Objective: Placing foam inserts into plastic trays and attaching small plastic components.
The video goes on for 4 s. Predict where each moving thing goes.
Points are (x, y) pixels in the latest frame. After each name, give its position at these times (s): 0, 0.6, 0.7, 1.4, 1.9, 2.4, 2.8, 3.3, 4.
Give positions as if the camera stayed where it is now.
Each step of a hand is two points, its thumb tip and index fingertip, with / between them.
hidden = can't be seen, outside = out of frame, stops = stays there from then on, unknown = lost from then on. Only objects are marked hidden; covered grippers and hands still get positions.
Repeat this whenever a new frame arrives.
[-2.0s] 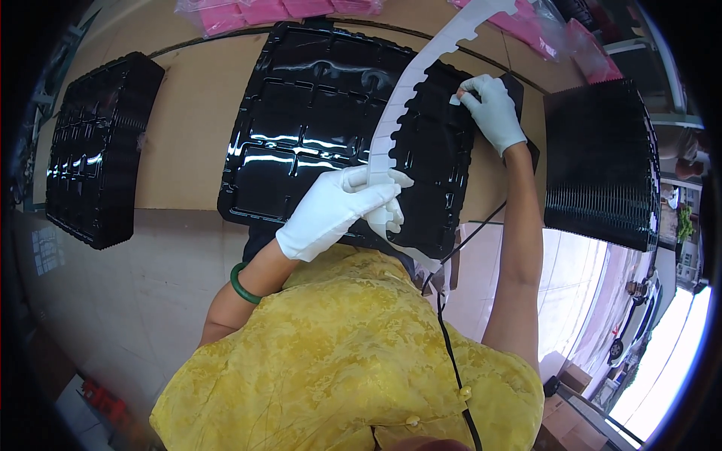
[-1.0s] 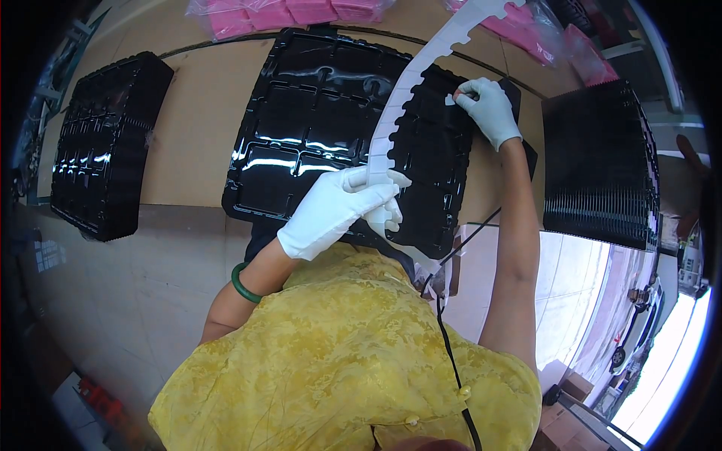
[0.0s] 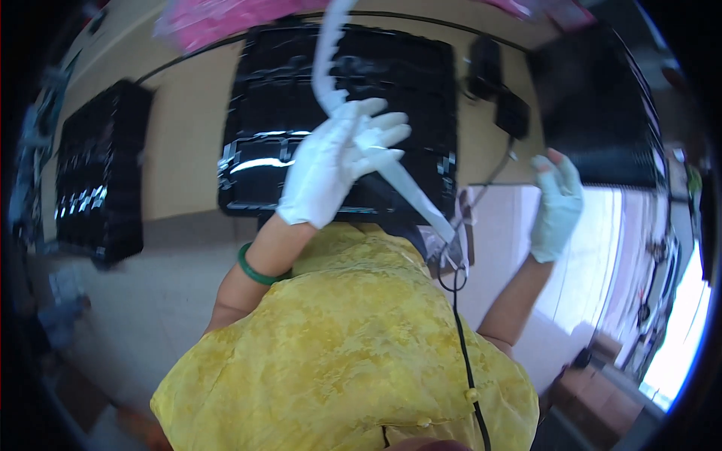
long white notched tape backing strip: (327, 90) (461, 115) (458, 116) (335, 89) (312, 85) (327, 83) (313, 84) (311, 86) (492, 38)
left hand: (345, 104)/(376, 104) (459, 223)/(482, 188) (453, 217)/(477, 184) (374, 131)/(389, 122) (333, 82)/(380, 82) (356, 95)/(402, 88) (348, 89)/(395, 82) (394, 122)/(399, 75) (436, 52)/(447, 44)
right hand: (537, 162)/(546, 150) (473, 194)/(491, 197) (473, 190)/(490, 194) (502, 177)/(519, 165) (523, 228)/(530, 218) (426, 176)/(399, 148) (437, 185)/(448, 161) (428, 160)/(438, 144) (445, 83)/(443, 72)

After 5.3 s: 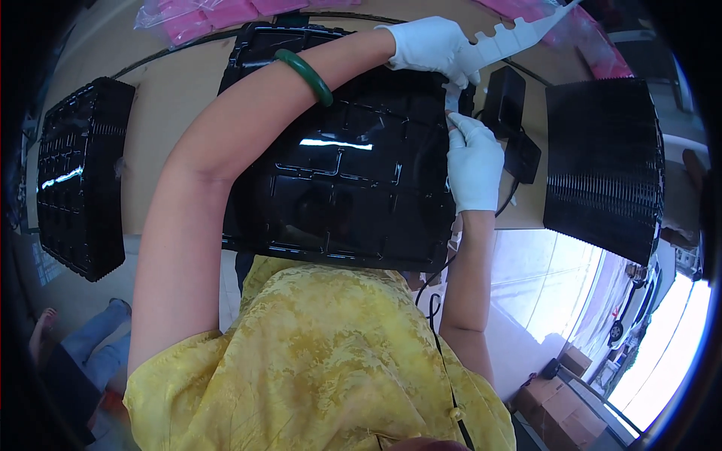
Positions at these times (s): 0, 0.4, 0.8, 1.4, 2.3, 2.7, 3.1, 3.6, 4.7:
long white notched tape backing strip: (487, 51) (469, 22) (523, 123) (352, 251) (380, 274) (353, 214) (362, 206) (395, 196) (414, 201)
small white adhesive tab: hidden hidden hidden hidden (469, 231) (459, 214) (432, 183) stops
left hand: (461, 90)/(474, 85) (459, 64)/(465, 58) (523, 76)/(551, 88) (361, 372)/(371, 324) (305, 365)/(316, 361) (318, 317)/(334, 325) (314, 291)/(343, 296) (323, 291)/(336, 293) (324, 298)/(338, 303)
right hand: (455, 128)/(452, 113) (454, 125)/(445, 113) (522, 222)/(533, 161) (410, 326)/(396, 267) (469, 232)/(467, 222) (481, 218)/(472, 208) (440, 179)/(441, 176) stops

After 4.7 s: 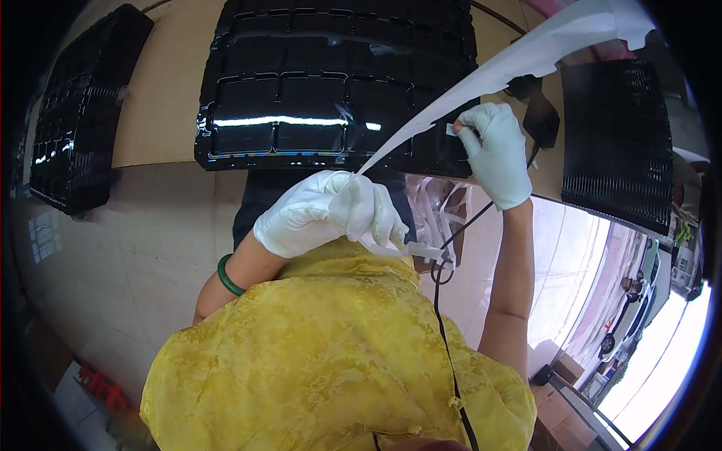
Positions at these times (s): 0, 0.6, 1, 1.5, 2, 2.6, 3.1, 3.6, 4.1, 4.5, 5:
long white notched tape backing strip: (457, 96) (455, 97) (463, 91) (445, 97) (442, 111) (466, 117) (419, 127) (420, 123) (463, 192) (462, 147) (458, 144)
left hand: (340, 212)/(355, 230) (338, 211)/(358, 232) (361, 203)/(373, 212) (365, 198)/(378, 198) (357, 194)/(359, 209) (360, 193)/(364, 208) (367, 190)/(372, 204) (357, 195)/(376, 202) (333, 231)/(355, 239) (323, 203)/(330, 212) (322, 196)/(326, 208)
right hand: (459, 127)/(462, 122) (460, 131)/(461, 127) (462, 136)/(466, 132) (536, 158)/(530, 153) (470, 148)/(473, 141) (533, 141)/(537, 136) (496, 244)/(500, 239) (393, 210)/(400, 199) outside outside outside

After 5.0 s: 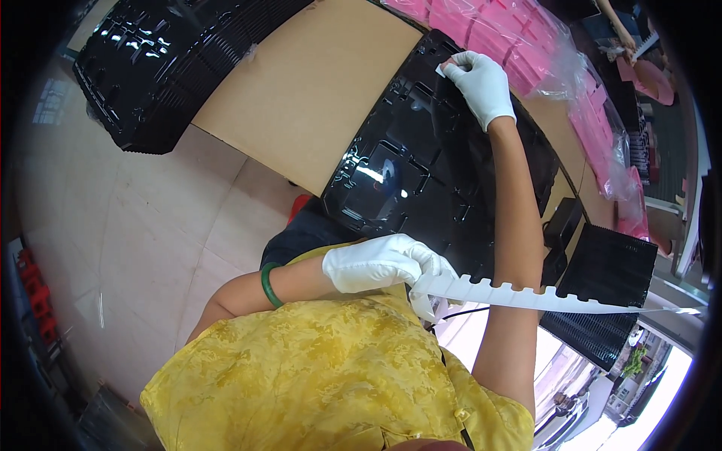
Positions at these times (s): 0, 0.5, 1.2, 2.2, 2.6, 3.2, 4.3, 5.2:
long white notched tape backing strip: (525, 298) (522, 281) (521, 278) (530, 278) (529, 274) (534, 269) (539, 276) (609, 255)
left hand: (423, 287)/(415, 293) (422, 271)/(414, 277) (420, 272)/(418, 276) (421, 268)/(418, 275) (423, 262)/(418, 274) (426, 261)/(421, 272) (425, 272)/(414, 277) (394, 330)/(425, 320)
right hand: (444, 65)/(449, 67) (449, 65)/(454, 65) (450, 65)/(452, 63) (456, 75)/(456, 71) (454, 64)/(456, 63) (460, 63)/(463, 63) (453, 68)/(458, 71) (436, 321)/(439, 320)

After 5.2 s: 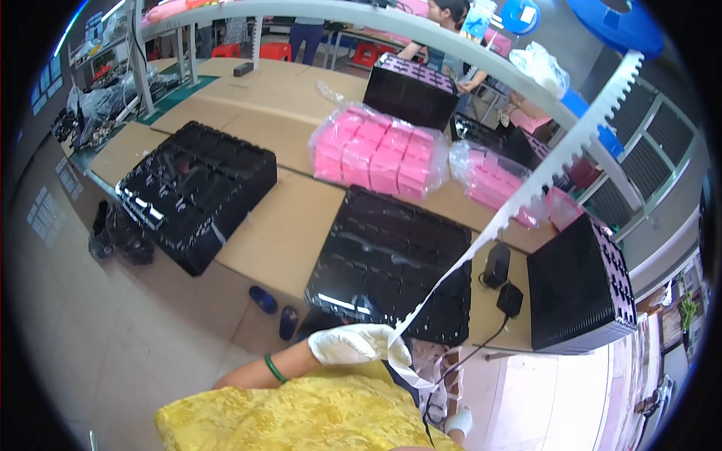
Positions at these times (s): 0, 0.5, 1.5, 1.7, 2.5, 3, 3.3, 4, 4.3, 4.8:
long white notched tape backing strip: (491, 231) (465, 350) (448, 358) (446, 362) (526, 255) (555, 230) (546, 207) (446, 357) (435, 357) (434, 348)
small white adhesive tab: hidden hidden (355, 287) (341, 278) (341, 280) (338, 279) (331, 279) (345, 270) (342, 275) (349, 280)
left hand: (370, 358)/(394, 350) (413, 395)/(424, 384) (391, 396)/(390, 403) (392, 398)/(392, 403) (388, 382)/(392, 390) (385, 384)/(383, 393) (385, 382)/(389, 389) (400, 390)/(402, 398) (396, 387)/(400, 396) (392, 380)/(397, 389)
right hand: (455, 407)/(458, 406) (491, 365)/(495, 359) (365, 284)/(365, 280) (348, 272)/(349, 270) (343, 278)/(348, 275) (341, 274)/(344, 271) (334, 277)/(340, 274) (345, 262)/(351, 260) (344, 270)/(350, 266) (352, 275)/(355, 272)

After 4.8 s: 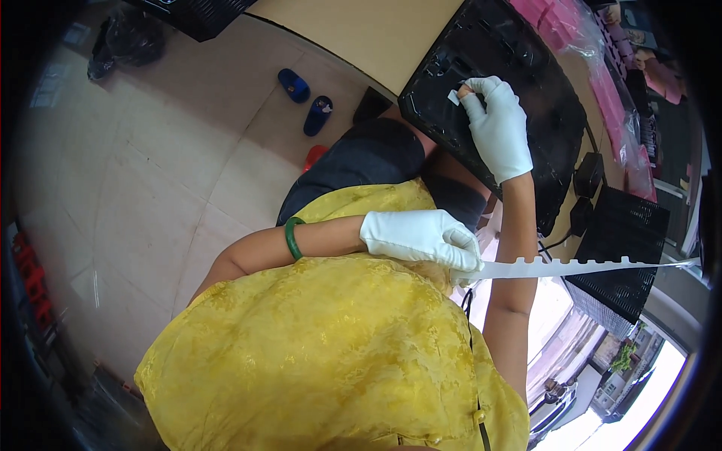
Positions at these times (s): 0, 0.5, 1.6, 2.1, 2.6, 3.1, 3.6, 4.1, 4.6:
long white notched tape backing strip: (558, 268) (557, 270) (558, 262) (581, 209) stops
small white adhesive tab: (453, 97) (454, 96) (456, 100) (456, 102) (453, 93) (455, 99) (557, 188) hidden hidden
left hand: (476, 270)/(469, 278) (475, 269)/(464, 278) (471, 249)/(467, 260) (457, 193)/(468, 165) (447, 147)/(450, 123) (447, 150)/(451, 127) (444, 145)/(451, 116) (502, 183)/(511, 173) outside
right hand: (463, 93)/(466, 91) (465, 86)/(467, 84) (468, 97)/(470, 93) (467, 100)/(471, 95) (462, 87)/(464, 85) (466, 99)/(466, 97) (566, 189)/(563, 190) (483, 303)/(487, 298) (506, 291)/(513, 287)

